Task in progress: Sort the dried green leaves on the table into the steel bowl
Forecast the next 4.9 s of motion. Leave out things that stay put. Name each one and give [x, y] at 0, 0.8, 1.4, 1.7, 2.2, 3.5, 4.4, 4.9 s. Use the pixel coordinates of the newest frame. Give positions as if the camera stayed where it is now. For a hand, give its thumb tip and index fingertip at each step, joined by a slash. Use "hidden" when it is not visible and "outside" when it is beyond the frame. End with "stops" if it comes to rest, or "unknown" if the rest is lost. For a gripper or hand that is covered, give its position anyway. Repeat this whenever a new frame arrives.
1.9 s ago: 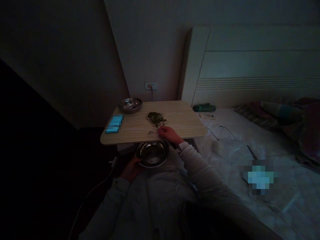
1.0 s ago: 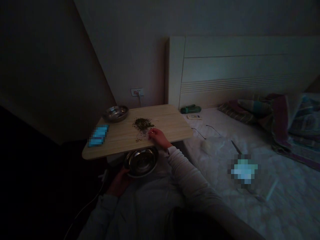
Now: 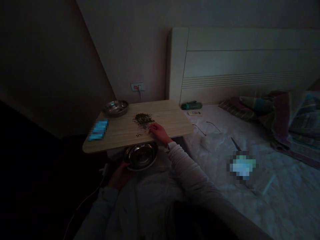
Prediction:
small clear plastic scoop: [145, 127] [146, 126] [147, 127] [146, 127] [146, 128] [144, 129] [140, 132] [140, 134]
right hand: [148, 130]/[147, 128] [148, 130]/[147, 128] [148, 130]/[147, 128] [149, 131]/[147, 128] [149, 131]/[148, 129] [147, 129]/[146, 129] [144, 132]/[143, 131] [144, 132]/[143, 134]

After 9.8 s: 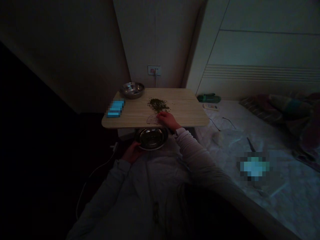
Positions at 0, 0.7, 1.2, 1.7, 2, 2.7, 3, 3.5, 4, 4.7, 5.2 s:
small clear plastic scoop: [152, 119] [151, 119] [150, 120] [150, 119] [149, 119] [149, 119] [149, 120] [149, 120] [152, 118] [156, 114] [159, 112]

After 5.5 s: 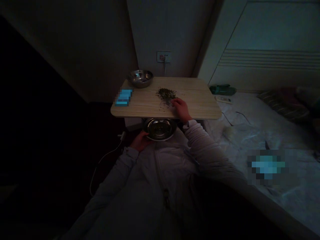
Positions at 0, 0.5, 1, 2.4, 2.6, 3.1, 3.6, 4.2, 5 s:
small clear plastic scoop: [170, 102] [168, 102] [167, 103] [163, 106] [164, 104] [163, 107] [162, 108] stops
right hand: [169, 100]/[169, 103] [170, 101]/[169, 103] [169, 102]/[168, 104] [167, 105]/[165, 106] [167, 105]/[165, 105] [167, 106]/[165, 106] [166, 106]/[165, 108] stops

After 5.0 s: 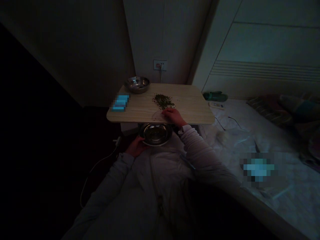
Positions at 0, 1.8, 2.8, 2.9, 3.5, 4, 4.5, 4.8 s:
small clear plastic scoop: [158, 115] [158, 114] [158, 115] [162, 109] [163, 110] [168, 111] [156, 116] [165, 117]
right hand: [161, 113]/[161, 115] [161, 112]/[161, 114] [161, 112]/[162, 115] [164, 109]/[163, 111] [164, 109]/[163, 112] [168, 109]/[169, 112] [159, 120]/[158, 120] [169, 119]/[168, 120]

